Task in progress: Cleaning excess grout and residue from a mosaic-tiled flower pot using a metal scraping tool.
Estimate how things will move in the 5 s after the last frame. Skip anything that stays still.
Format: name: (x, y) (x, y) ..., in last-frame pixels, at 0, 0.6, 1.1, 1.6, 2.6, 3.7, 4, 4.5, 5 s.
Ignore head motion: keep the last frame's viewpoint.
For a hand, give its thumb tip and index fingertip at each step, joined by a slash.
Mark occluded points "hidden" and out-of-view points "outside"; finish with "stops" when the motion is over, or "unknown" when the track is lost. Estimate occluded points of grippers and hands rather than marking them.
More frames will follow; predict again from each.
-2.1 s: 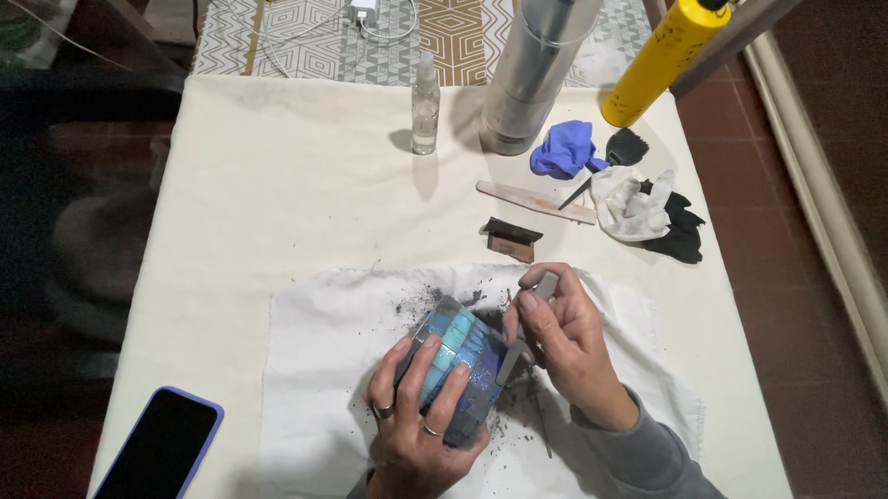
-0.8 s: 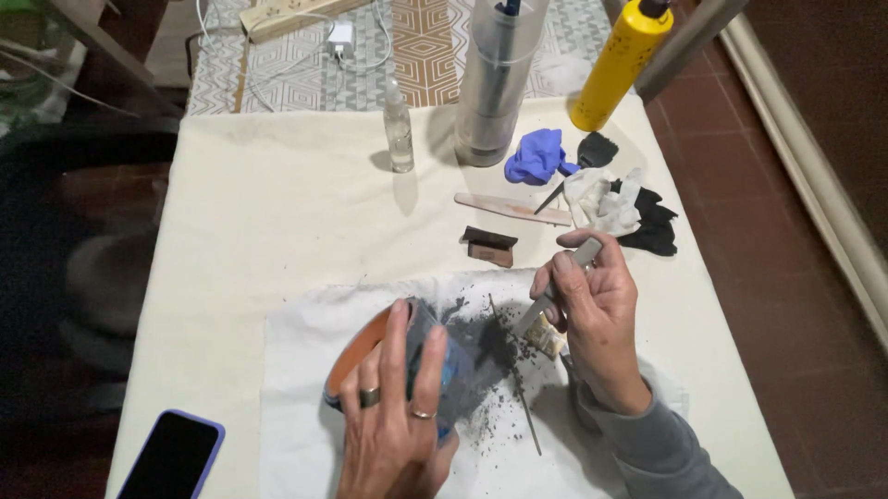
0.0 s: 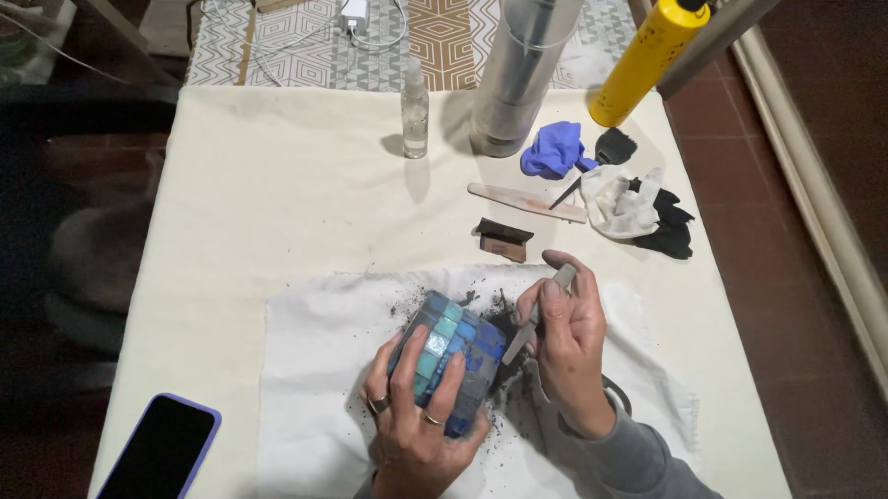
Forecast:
metal scraping tool: (538, 315) (530, 319) (522, 332) (533, 339) (526, 322) (532, 314) (526, 319) (528, 325) (522, 325)
right hand: (549, 285)/(546, 251) (538, 289)/(538, 255) (538, 301)/(532, 266) (556, 308)/(550, 276) (530, 295)/(535, 260) (537, 286)/(541, 256) (533, 289)/(539, 258) (536, 297)/(542, 266) (527, 298)/(529, 269)

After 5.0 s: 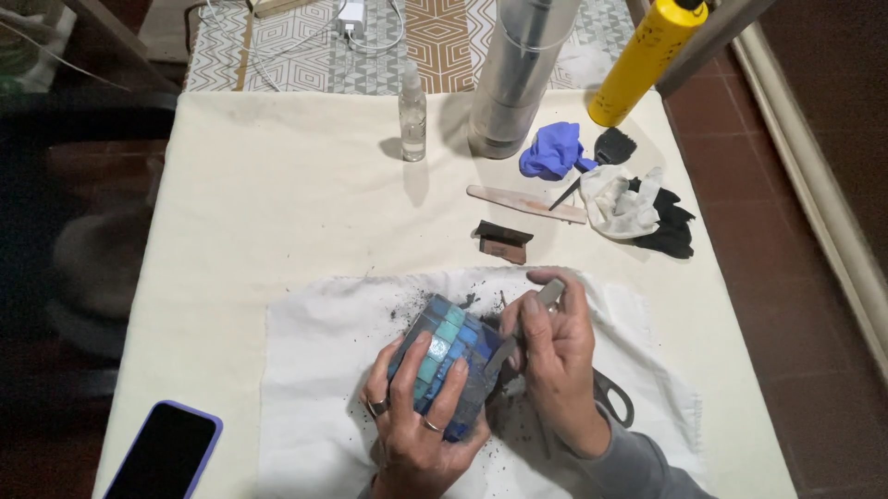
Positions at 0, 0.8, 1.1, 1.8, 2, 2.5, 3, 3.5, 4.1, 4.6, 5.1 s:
metal scraping tool: (522, 328) (536, 311) (533, 313) (517, 323) (529, 313) (516, 328) (517, 329) (526, 317) (523, 323) (527, 341) (532, 337)
right hand: (527, 301)/(529, 271) (545, 285)/(544, 253) (543, 286)/(543, 253) (520, 299)/(521, 266) (534, 289)/(538, 260) (518, 306)/(526, 277) (520, 307)/(529, 282) (530, 295)/(538, 269) (529, 301)/(538, 279) (544, 324)/(537, 306) (553, 318)/(546, 300)

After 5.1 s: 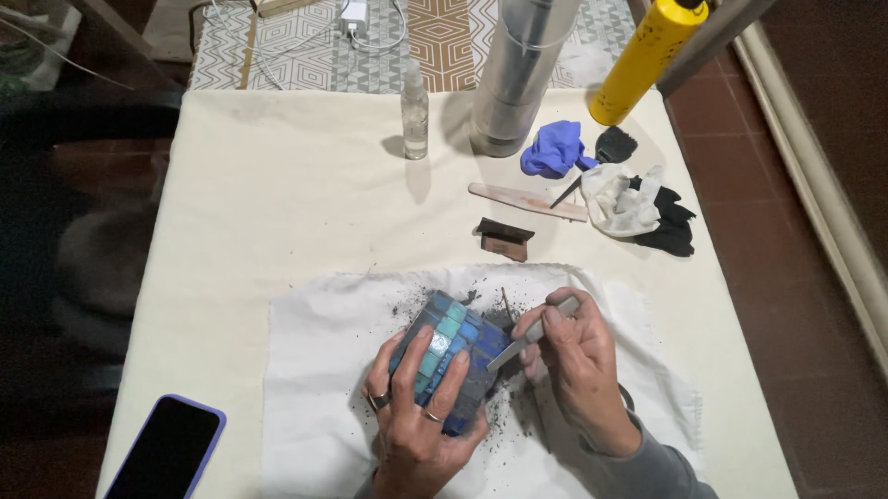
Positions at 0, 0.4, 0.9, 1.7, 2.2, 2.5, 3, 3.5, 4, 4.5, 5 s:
metal scraping tool: (533, 333) (534, 342) (536, 332) (538, 339) (535, 345) (536, 345) (574, 355) (553, 387) (540, 382) stops
left hand: (476, 407)/(468, 357) (474, 406)/(467, 359) (476, 408)/(469, 361) (479, 404)/(470, 359) (480, 405)/(472, 359) (479, 405)/(471, 360) (484, 403)/(446, 351) stops
right hand: (554, 314)/(548, 296) (550, 316)/(543, 304) (561, 306)/(551, 301) (559, 311)/(558, 318) (551, 321)/(549, 330) (561, 319)/(554, 328) (589, 349)/(602, 334) (560, 399)/(582, 391) (540, 395)/(564, 388) (542, 395)/(561, 389) (540, 403)/(559, 396)

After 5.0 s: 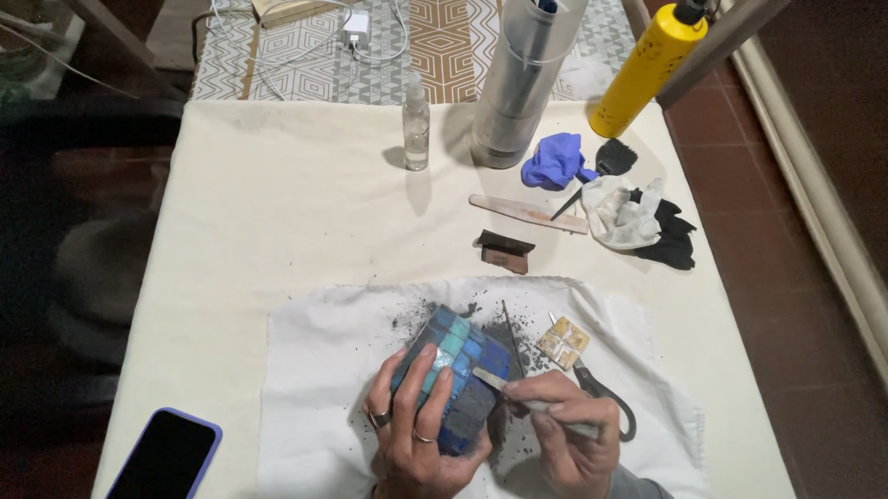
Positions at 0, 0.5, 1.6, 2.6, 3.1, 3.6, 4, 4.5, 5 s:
metal scraping tool: (536, 403) (548, 409) (539, 419) (524, 450) (522, 446) (526, 451) (533, 451) (526, 452) (520, 455)
right hand: (539, 420)/(559, 414) (553, 423)/(574, 417) (537, 436)/(562, 429) (526, 473)/(553, 486) (529, 463)/(558, 480) (532, 469)/(566, 488) (526, 458)/(551, 467) (534, 464)/(564, 489) (528, 481)/(556, 491)

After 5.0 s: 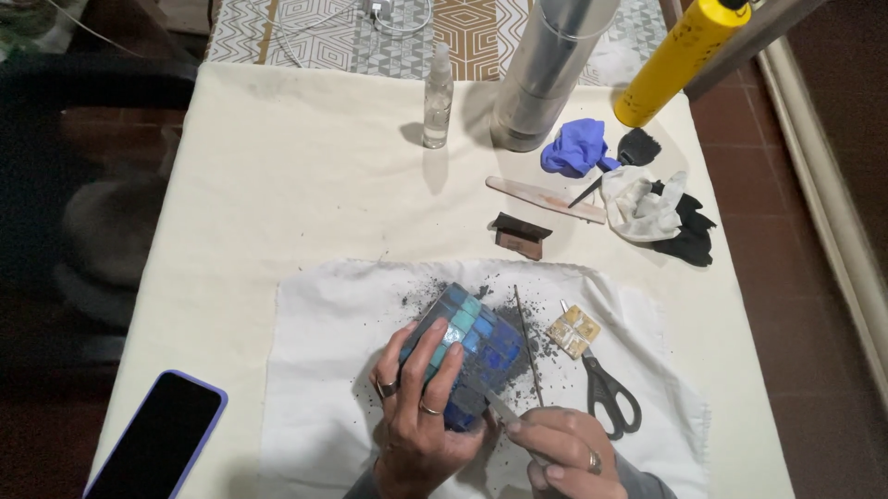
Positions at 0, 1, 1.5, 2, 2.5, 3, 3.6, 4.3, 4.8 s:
left hand: (496, 389)/(458, 347) (509, 399)/(462, 347) (484, 395)/(463, 347) (509, 394)/(460, 346) (490, 392)/(462, 348) (500, 397)/(461, 348) (508, 398)/(459, 347) (494, 395)/(462, 348) (470, 396)/(462, 345)
right hand: (532, 460)/(562, 471) (535, 441)/(558, 445) (510, 439)/(536, 444) (533, 452)/(558, 459) (510, 461)/(522, 456) (521, 457)/(543, 455) (528, 457)/(548, 455) (509, 464)/(526, 455) (507, 456)/(524, 456)

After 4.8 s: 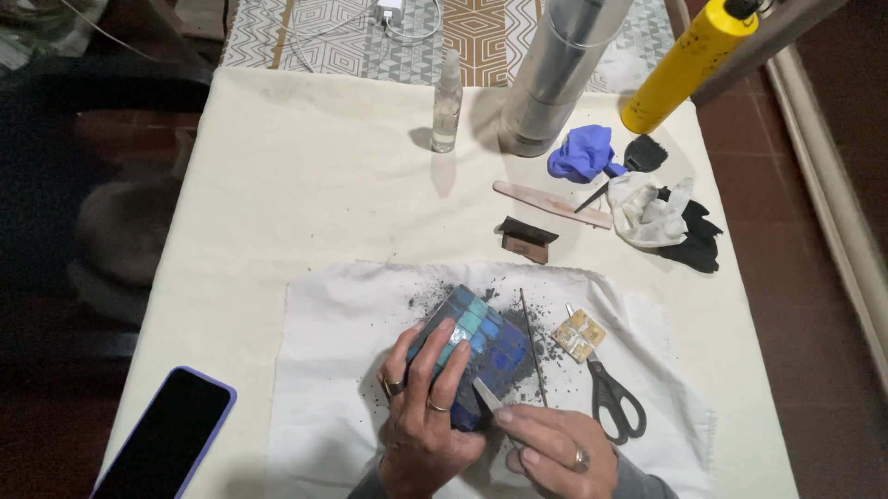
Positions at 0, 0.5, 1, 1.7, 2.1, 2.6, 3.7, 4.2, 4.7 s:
metal scraping tool: (518, 434) (524, 426) (565, 396) (566, 381) (565, 381) (561, 377) (558, 329) (557, 335) (552, 337)
left hand: (475, 396)/(468, 345) (507, 395)/(465, 346) (493, 399)/(485, 354) (490, 408)/(490, 353) (507, 408)/(522, 403) (514, 412)/(526, 407) (494, 401)/(477, 344) stops
right hand: (512, 457)/(529, 457) (517, 449)/(537, 446) (559, 413)/(584, 408) (556, 393)/(576, 390) (555, 393)/(573, 387) (550, 390)/(568, 380) (562, 306)/(577, 262) (559, 318)/(579, 273) (553, 322)/(570, 278)

